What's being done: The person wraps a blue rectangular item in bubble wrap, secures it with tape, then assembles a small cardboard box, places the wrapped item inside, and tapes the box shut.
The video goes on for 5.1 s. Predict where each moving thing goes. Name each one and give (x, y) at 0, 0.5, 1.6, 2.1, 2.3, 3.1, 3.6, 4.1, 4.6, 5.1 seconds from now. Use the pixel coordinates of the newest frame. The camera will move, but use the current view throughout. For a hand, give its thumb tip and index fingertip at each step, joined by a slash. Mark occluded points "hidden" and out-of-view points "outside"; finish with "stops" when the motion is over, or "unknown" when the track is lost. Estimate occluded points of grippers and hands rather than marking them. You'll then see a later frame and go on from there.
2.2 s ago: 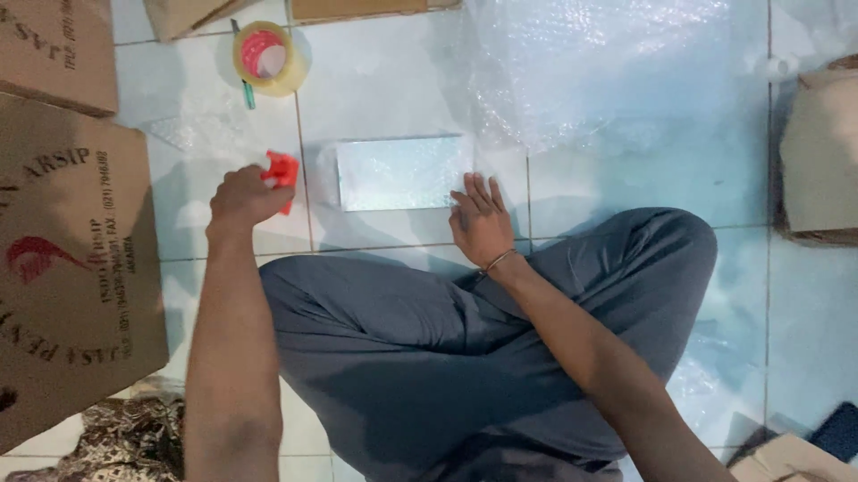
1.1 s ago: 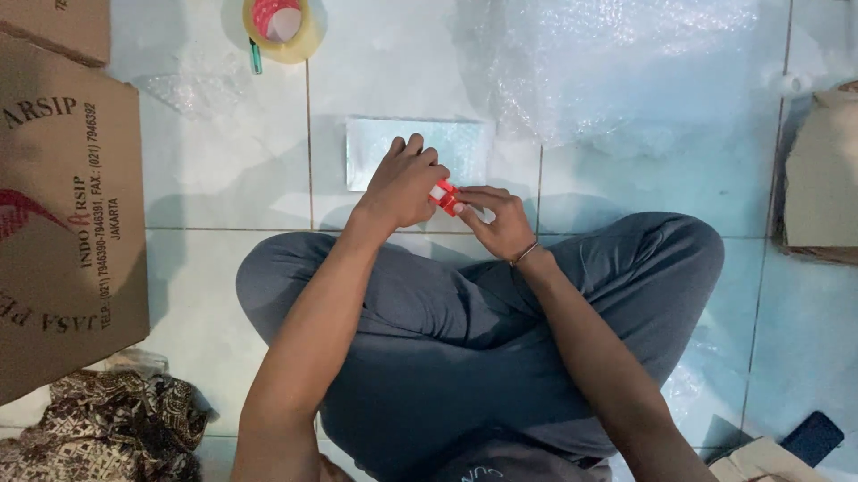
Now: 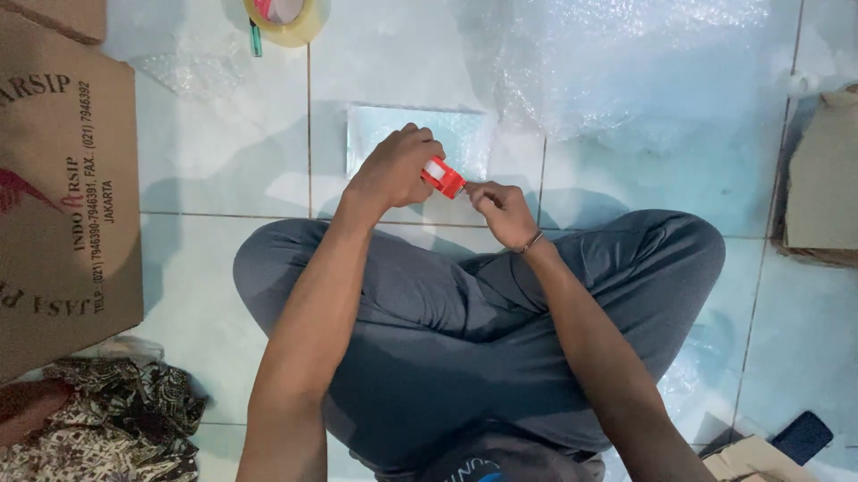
red tape dispenser: (441, 177) (445, 172) (443, 168) (443, 171) (442, 166) (444, 167) (450, 167) (449, 167) (429, 124) (284, 143)
left hand: (422, 181)/(439, 163) (428, 181)/(440, 161) (421, 177)/(439, 158) (425, 183)/(440, 160) (422, 180)/(438, 158) (427, 181)/(440, 159) (439, 180)/(453, 155) (438, 181)/(455, 155) (420, 151)/(436, 109) (276, 161)/(272, 131)
right hand: (474, 194)/(470, 205) (466, 187)/(476, 205) (483, 178)/(475, 181) (480, 179)/(494, 199) (487, 179)/(498, 199) (482, 181)/(492, 192) (483, 180)/(494, 191) (483, 180)/(495, 191) (501, 182)/(507, 185) (533, 169)/(527, 180)

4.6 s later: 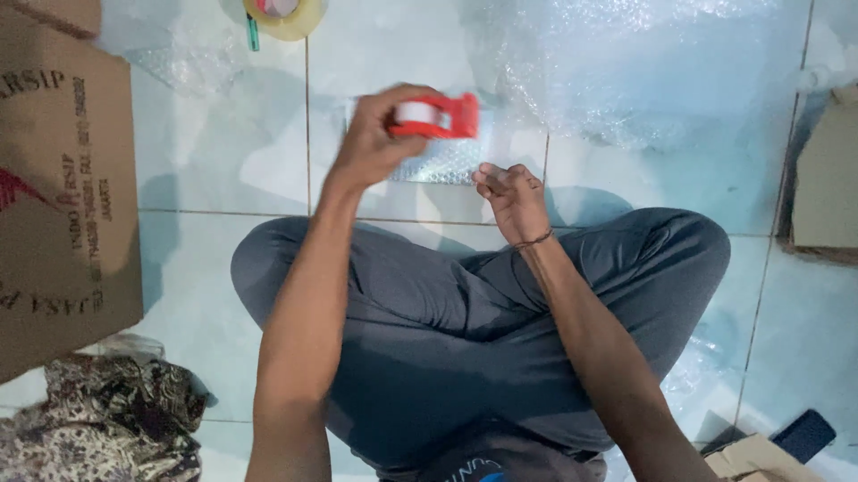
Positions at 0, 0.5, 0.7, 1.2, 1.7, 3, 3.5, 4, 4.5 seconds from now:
red tape dispenser: (433, 116) (284, 133) (245, 184) (248, 189) (253, 197) stops
strip of clear tape: hidden hidden hidden hidden (564, 175) (533, 185) (489, 177) (476, 169) (481, 158)
left hand: (423, 143)/(441, 101) (276, 151)/(272, 120) (245, 197)/(233, 175) (331, 142)/(324, 112) (550, 169)/(547, 176) (516, 186)/(523, 179) (474, 177)/(471, 173) (461, 163)/(458, 158) (469, 155)/(462, 158)
right hand: (505, 176)/(511, 179) (538, 164)/(532, 175) (542, 170)/(539, 190) (579, 174)/(569, 189) (586, 176)/(577, 193) (548, 178)/(546, 195) (509, 164)/(500, 177) (476, 173)/(488, 184) (492, 152)/(491, 167)

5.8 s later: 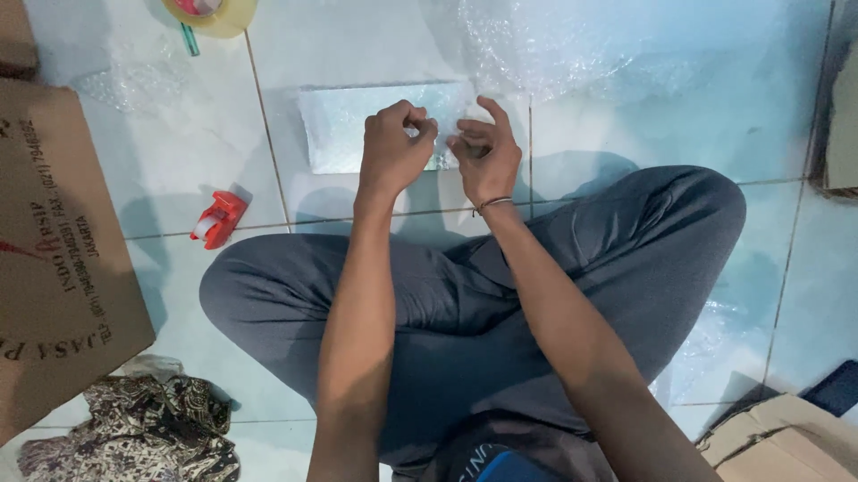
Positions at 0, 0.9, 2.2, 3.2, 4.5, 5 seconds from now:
bubble-wrapped blue rectangular item: (382, 129) (379, 131) (385, 131) (388, 123) (402, 118) (407, 117)
left hand: (427, 121)/(427, 128) (448, 132)/(438, 132) (423, 127)/(418, 137) (411, 117)/(396, 98) (384, 144)/(345, 133) (324, 132)/(335, 131)
right hand: (452, 140)/(478, 102) (453, 151)/(448, 97) (457, 125)/(453, 95) (445, 130)/(430, 114) (437, 145)/(434, 133) (497, 115)/(495, 110)

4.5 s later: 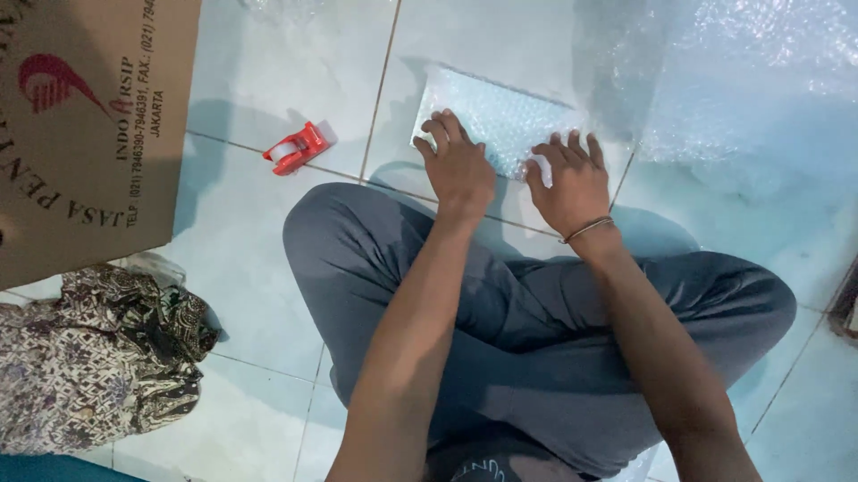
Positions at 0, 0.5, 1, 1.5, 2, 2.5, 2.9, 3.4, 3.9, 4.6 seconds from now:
bubble-wrapped blue rectangular item: (493, 126) (494, 126) (488, 104) (488, 104) (488, 104) (488, 104) (488, 104) (488, 104) (488, 104) (477, 102)
folding cardboard sheet with printed side: hidden hidden hidden hidden outside outside outside outside outside (623, 58)
left hand: (478, 141)/(445, 116) (430, 107)/(434, 110) (467, 141)/(451, 130) (444, 3)/(435, 10) outside outside outside outside (466, 29)/(408, 3) (474, 106)/(420, 70)
right hand: (533, 161)/(535, 149) (606, 156)/(602, 151) (566, 130)/(577, 119) (570, 98)/(566, 100) outside outside outside outside outside (692, 124)/(699, 105)

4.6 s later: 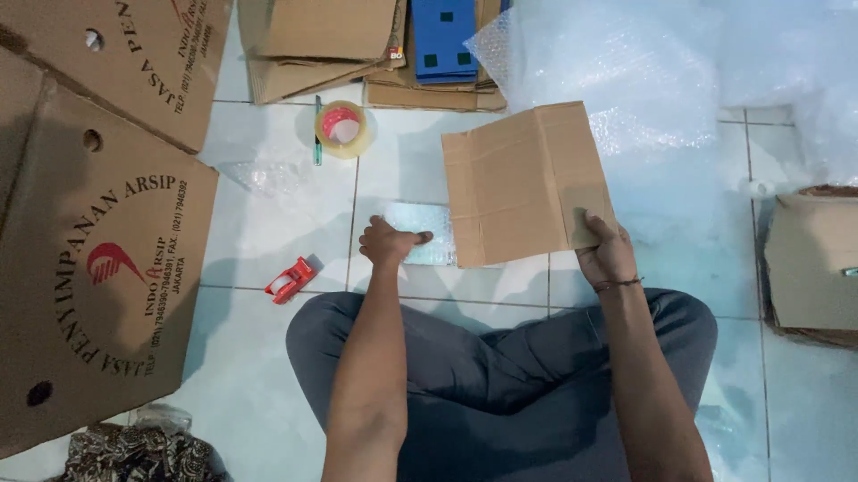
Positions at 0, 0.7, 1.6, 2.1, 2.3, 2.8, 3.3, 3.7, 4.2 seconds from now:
bubble-wrapped blue rectangular item: (432, 234) (303, 187) (437, 217) (442, 222) (444, 230) (440, 228) (451, 237) (452, 232) (452, 226)
folding cardboard sheet with printed side: (527, 185) (488, 198) (458, 208) (449, 194) (447, 195) (445, 197) (447, 206) (447, 201) (447, 198)
left hand: (429, 237)/(381, 221) (278, 194)/(248, 168) (408, 212)/(394, 191) (417, 219)/(403, 206) (419, 222)/(393, 209) (405, 221)/(373, 197) (443, 305)/(445, 257) (433, 294)/(443, 251) (438, 258)/(436, 252)
right hand: (593, 218)/(594, 204) (560, 205)/(557, 194) (501, 189)/(511, 178) (518, 165)/(525, 155) (476, 243)/(499, 216) (456, 280)/(462, 242) (497, 283)/(486, 249) (496, 278)/(481, 253) (486, 253)/(480, 244)

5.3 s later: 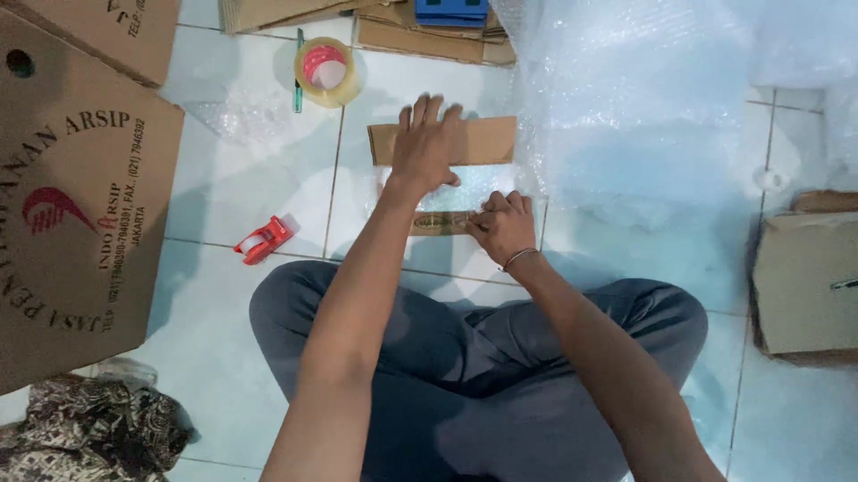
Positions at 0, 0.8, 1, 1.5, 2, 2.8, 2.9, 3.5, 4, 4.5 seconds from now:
red tape dispenser: (263, 240) (263, 240) (263, 240) (263, 240) (263, 240) (263, 240) (263, 240) (281, 235) (387, 181) (449, 233)
bubble-wrapped blue rectangular item: (452, 189) (468, 200) (467, 201) hidden hidden hidden hidden hidden hidden hidden
folding cardboard sheet with printed side: (456, 157) (456, 187) (454, 187) (448, 190) (455, 194) (460, 195) (462, 193) (458, 195) (457, 198) (451, 192)
left hand: (454, 182)/(455, 114) (449, 202)/(452, 178) (461, 221)/(463, 173) (461, 217)/(465, 181) (458, 216)/(461, 182) (444, 209)/(447, 198) (442, 203)/(449, 204) (264, 244)/(253, 232) (371, 205)/(369, 168) (428, 236)/(448, 203)
right hand: (465, 219)/(472, 222) (475, 215)/(483, 217) (472, 215)/(482, 214) (465, 211)/(468, 174) (465, 211)/(465, 181) (467, 206)/(468, 187) stops

